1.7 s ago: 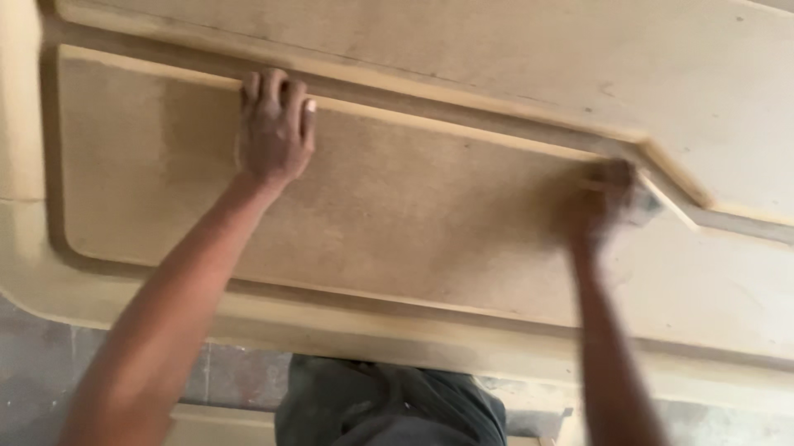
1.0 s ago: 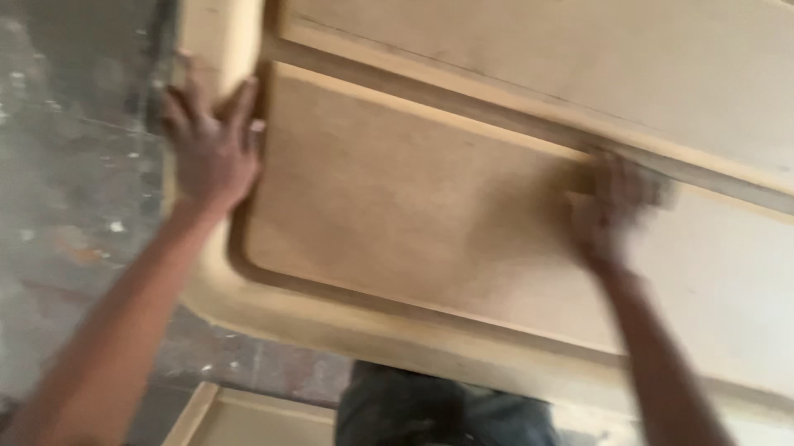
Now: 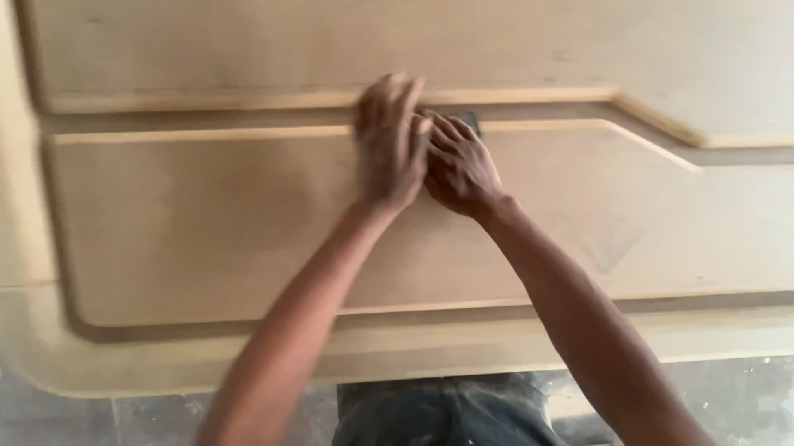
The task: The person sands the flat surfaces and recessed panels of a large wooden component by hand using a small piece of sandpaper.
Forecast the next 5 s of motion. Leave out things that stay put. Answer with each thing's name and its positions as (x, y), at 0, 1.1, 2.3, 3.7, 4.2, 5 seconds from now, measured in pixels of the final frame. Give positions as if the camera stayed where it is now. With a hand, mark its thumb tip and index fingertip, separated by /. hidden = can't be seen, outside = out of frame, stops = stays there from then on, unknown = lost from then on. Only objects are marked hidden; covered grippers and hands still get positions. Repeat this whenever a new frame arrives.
small dark piece of sandpaper: (459, 125) (714, 177) outside outside outside outside
left hand: (415, 112)/(401, 75) (507, 146)/(499, 128) (674, 177)/(663, 168) (668, 180)/(657, 172) stops
right hand: (428, 159)/(419, 125) (731, 185)/(693, 166) (744, 221)/(772, 166) outside outside outside

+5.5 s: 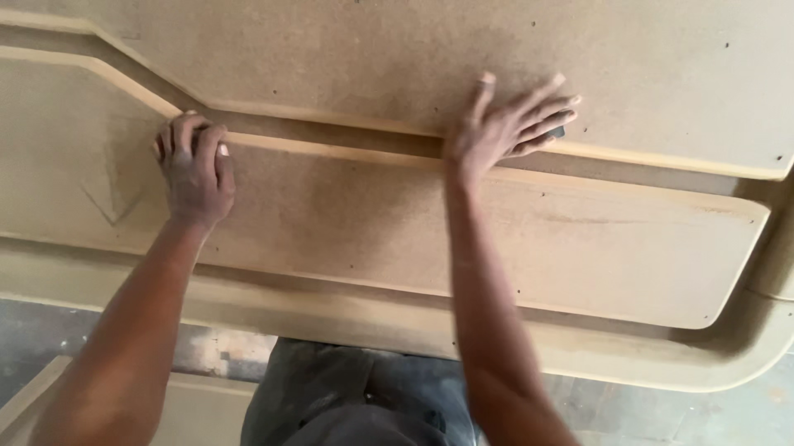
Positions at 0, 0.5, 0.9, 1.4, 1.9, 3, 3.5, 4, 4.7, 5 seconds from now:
small dark piece of sandpaper: (551, 130) (450, 88) (345, 45) (340, 101) (356, 93) outside outside outside outside outside
left hand: (223, 148)/(223, 134) (229, 145)/(224, 127) (229, 136)/(221, 114) (107, 122)/(82, 92) (79, 121)/(50, 89) outside outside outside outside outside
right hand: (511, 72)/(574, 80) (680, 110)/(784, 99) (268, 67)/(317, 24) (363, 178)/(328, 123) (375, 161)/(336, 117) (2, 65)/outside outside outside outside outside

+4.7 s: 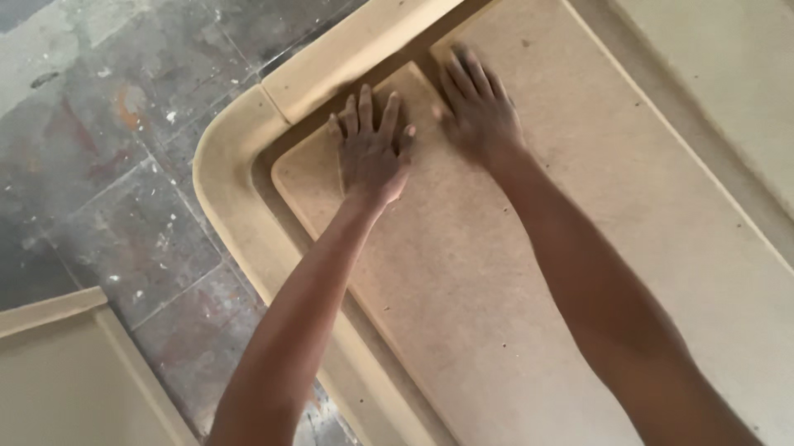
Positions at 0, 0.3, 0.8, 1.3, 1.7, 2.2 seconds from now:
small dark piece of sandpaper: (460, 56) (673, 308) (609, 68) (615, 83) outside hidden
left hand: (408, 127)/(391, 92) (416, 127)/(400, 88) (438, 107)/(416, 77) (439, 115)/(427, 72) (591, 183)/(612, 137) (558, 152)/(565, 118)
right hand: (434, 103)/(443, 58) (622, 345)/(638, 291) (617, 98)/(608, 60) (613, 123)/(617, 86) outside unknown

